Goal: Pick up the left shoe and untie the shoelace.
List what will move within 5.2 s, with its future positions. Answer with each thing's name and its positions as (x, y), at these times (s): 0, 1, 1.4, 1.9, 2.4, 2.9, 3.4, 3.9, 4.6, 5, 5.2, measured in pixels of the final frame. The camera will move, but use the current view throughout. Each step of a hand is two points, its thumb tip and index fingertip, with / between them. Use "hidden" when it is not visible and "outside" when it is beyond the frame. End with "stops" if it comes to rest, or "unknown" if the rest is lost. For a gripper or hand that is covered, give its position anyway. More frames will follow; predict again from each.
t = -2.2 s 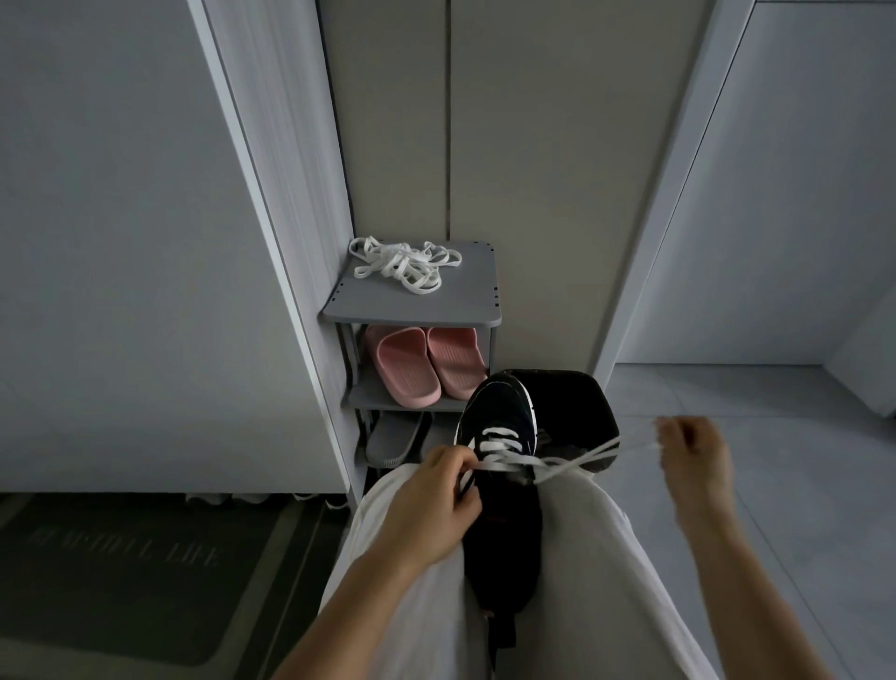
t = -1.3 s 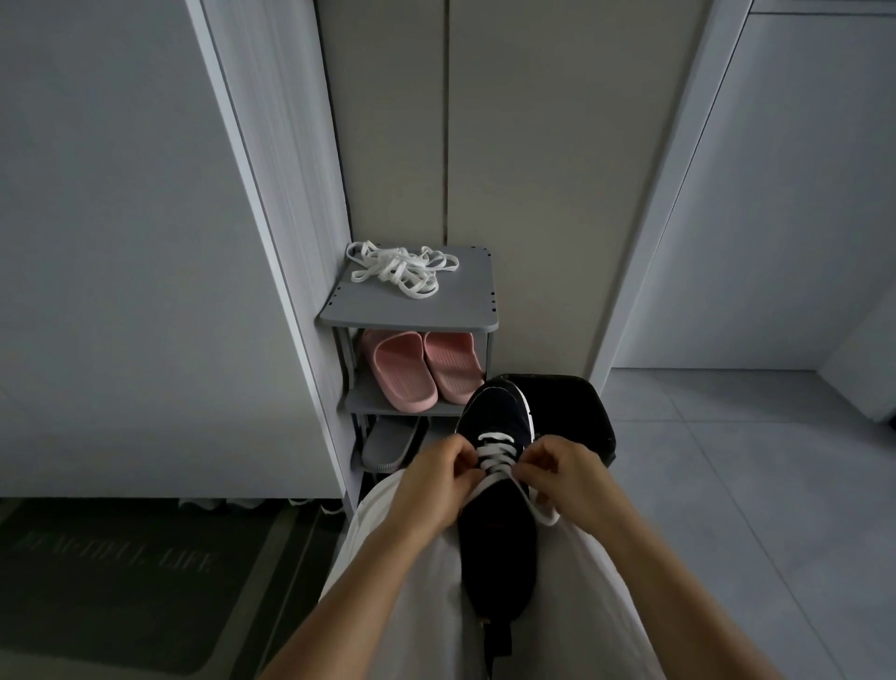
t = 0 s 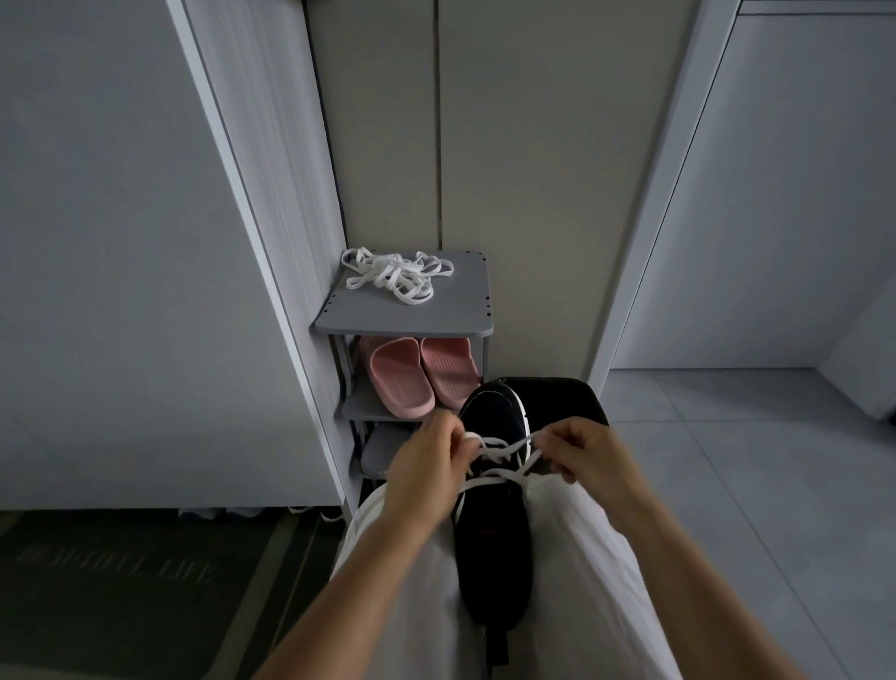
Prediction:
left hand: (476, 430)/(457, 436) (456, 447)/(456, 465) (462, 448)/(449, 472) (415, 422)/(413, 441) (464, 453)/(453, 467) (335, 395)/(340, 398) (471, 466)/(465, 468) (379, 418)/(386, 428) (472, 461)/(468, 462) (471, 455)/(464, 448) (479, 449)/(473, 446)
right hand: (533, 437)/(535, 443) (511, 460)/(520, 481) (525, 451)/(528, 470) (592, 434)/(587, 439) (513, 455)/(528, 488) (636, 410)/(620, 423) (516, 461)/(528, 488) (590, 427)/(579, 438) (523, 469)/(523, 463) (514, 457)/(518, 456) (500, 456)/(511, 457)

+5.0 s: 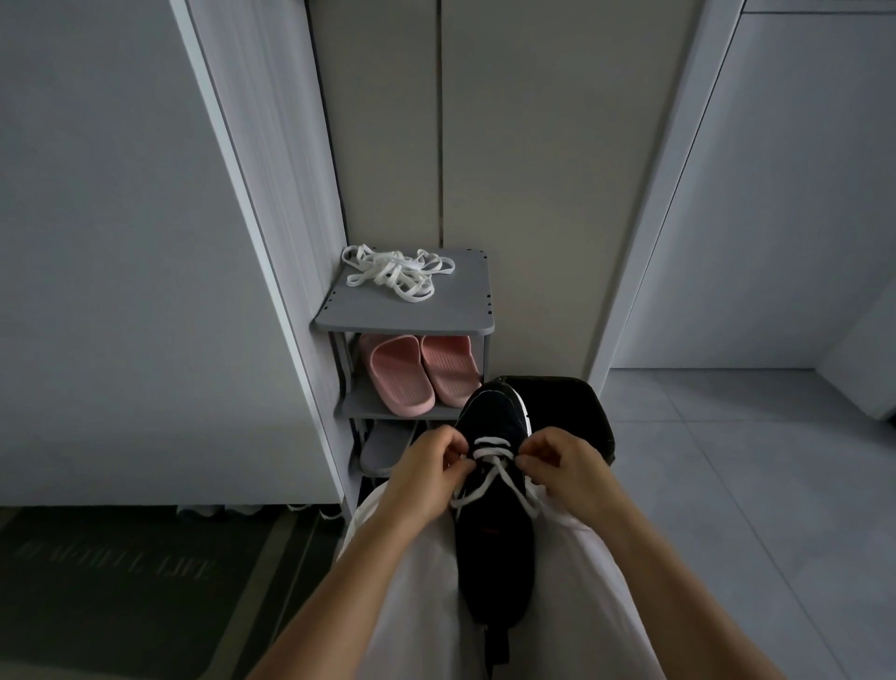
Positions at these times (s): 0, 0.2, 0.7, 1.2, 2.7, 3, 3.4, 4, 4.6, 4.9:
old white shoelace: (494, 465) (494, 464) (491, 469) (491, 463) (497, 450) (493, 451) (503, 446) (496, 452) stops
left hand: (472, 454)/(465, 446) (480, 448)/(473, 444) (471, 430)/(471, 423) (474, 449)/(470, 450) (476, 442)/(471, 449) (400, 382)/(402, 397) (484, 446)/(469, 458) (449, 447)/(430, 456) (356, 370)/(362, 373) (460, 450)/(452, 463)
right hand: (514, 456)/(519, 455) (501, 455)/(512, 456) (539, 386)/(548, 393) (506, 449)/(509, 449) (509, 453)/(515, 459) (577, 389)/(571, 397) (511, 444)/(517, 456) (514, 456)/(517, 461) (656, 401)/(651, 418) (543, 436)/(551, 448)

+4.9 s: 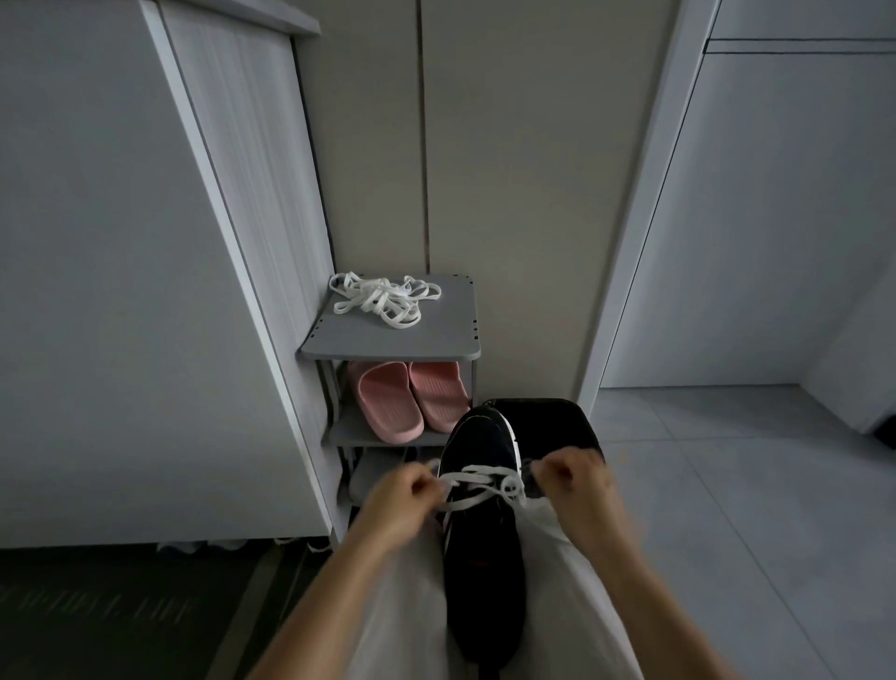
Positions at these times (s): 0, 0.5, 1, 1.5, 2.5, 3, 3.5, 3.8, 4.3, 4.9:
old white shoelace: (484, 482) (483, 479) (480, 479) (482, 472) (478, 491) (484, 488) (485, 445) (488, 461) (488, 465) (466, 464)
left hand: (448, 477)/(440, 490) (418, 447)/(424, 450) (457, 478)/(450, 479) (393, 444)/(397, 452) (453, 467)/(454, 452) (474, 459)/(475, 454) (476, 389)/(479, 391) (458, 457)/(453, 454) (464, 452)/(454, 470) (432, 418)/(424, 437)
right hand: (532, 461)/(540, 473) (542, 454)/(533, 465) (508, 483)/(516, 499) (572, 450)/(573, 459) (491, 482)/(493, 489) (490, 465)/(485, 456) (515, 382)/(514, 400) (530, 436)/(526, 453) (490, 465)/(509, 483) (554, 428)/(551, 445)

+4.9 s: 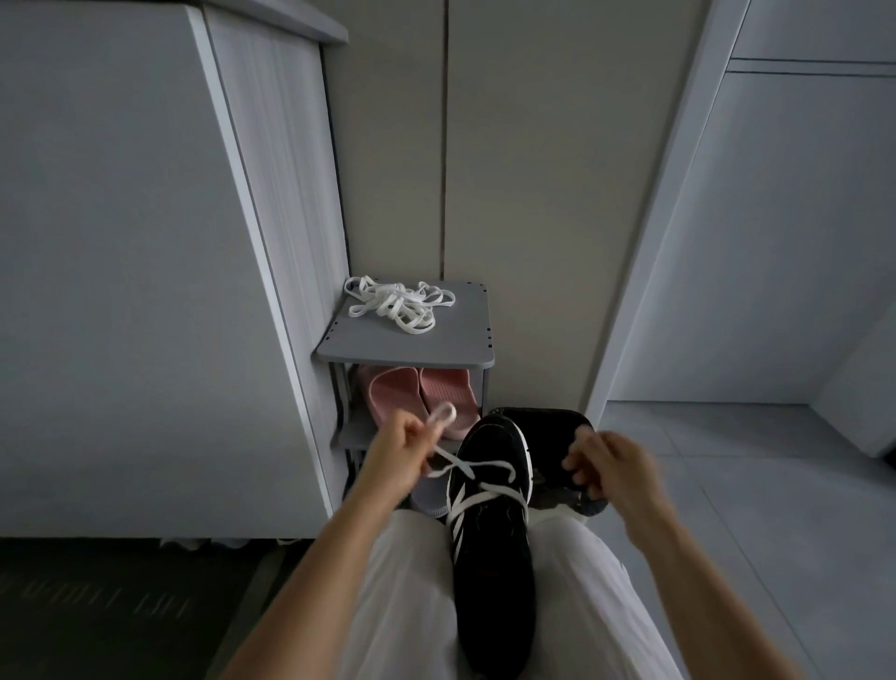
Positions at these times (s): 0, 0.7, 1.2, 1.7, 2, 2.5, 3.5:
old white shoelace: (479, 474) (494, 457) (503, 456) (492, 453) (496, 463) (498, 462) (535, 450)
left hand: (446, 427)/(437, 444) (377, 378)/(384, 389) (479, 470)/(462, 487) (381, 365)/(390, 375) (455, 431)/(451, 423) (434, 439)/(439, 454) (456, 454)/(452, 470)
right hand: (568, 441)/(564, 458) (629, 424)/(619, 429) (513, 473)/(518, 500) (614, 410)/(607, 426) (557, 444)/(548, 457) (562, 454)/(563, 473) (579, 436)/(575, 446)

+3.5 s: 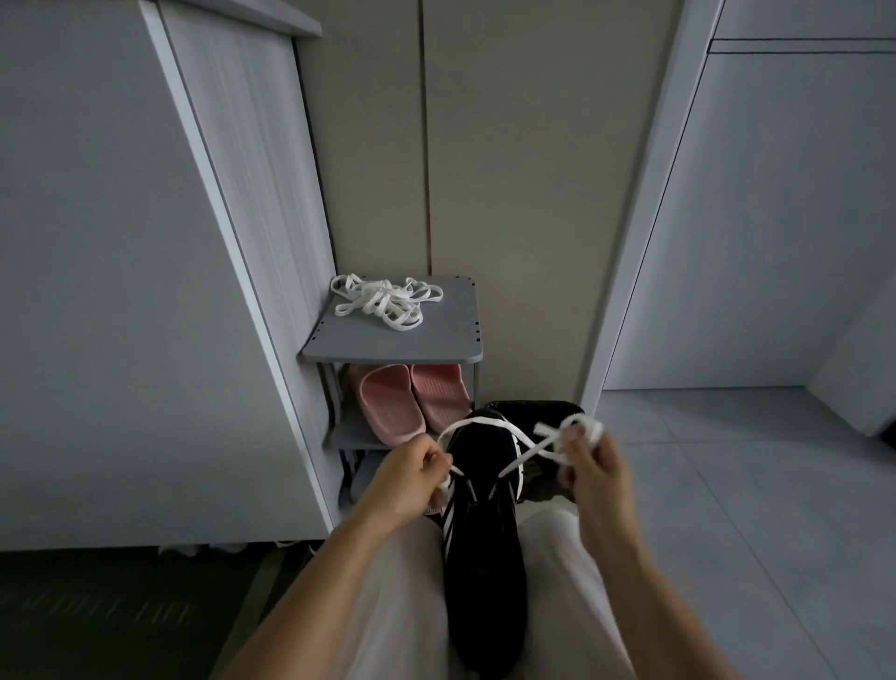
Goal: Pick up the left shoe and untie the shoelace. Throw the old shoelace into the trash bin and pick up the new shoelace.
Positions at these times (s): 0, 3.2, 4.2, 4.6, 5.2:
black sneaker with white stripes: (484, 548) (431, 667) (414, 543) stops
old white shoelace: (525, 443) (517, 469) stops
new white shoelace: (386, 300) (386, 300) (401, 300) (382, 282) (386, 304)
left hand: (445, 450)/(440, 467) outside/(425, 655) (397, 306)/(404, 292) (357, 253)/(363, 260) (413, 343)/(418, 338)
right hand: (568, 427)/(563, 437) (537, 475)/(545, 470) (527, 450)/(530, 444) (526, 451)/(529, 448) (424, 339)/(418, 343)

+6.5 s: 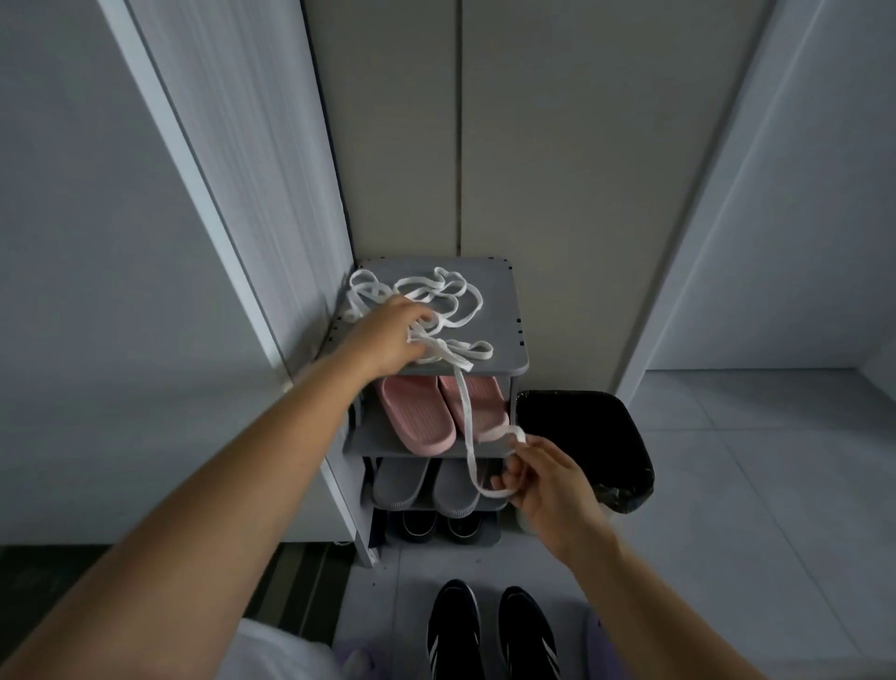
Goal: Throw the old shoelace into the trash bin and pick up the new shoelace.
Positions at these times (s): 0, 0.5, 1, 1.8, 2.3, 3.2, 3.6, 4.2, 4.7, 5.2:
new white shoelace: (445, 344) (425, 355) (436, 368) (427, 336) (385, 330) (464, 456) (457, 421) (442, 346) (465, 454) (485, 422)
left hand: (426, 346)/(429, 315) (395, 306)/(413, 304) (429, 318)/(425, 301) (337, 209)/(330, 212) (272, 45)/(276, 47) (465, 425)/(458, 417) (376, 331)/(374, 338) (308, 94)/(324, 123) (457, 360)/(466, 359) (326, 354)/(332, 354)
right hand: (512, 444)/(508, 449) (454, 458)/(463, 491) (558, 552)/(565, 580) (572, 553)/(562, 566) (460, 474)/(461, 499) (460, 443)/(456, 428) (565, 526)/(569, 549) (543, 511)/(553, 538) (459, 446)/(460, 436) (581, 480)/(582, 496)

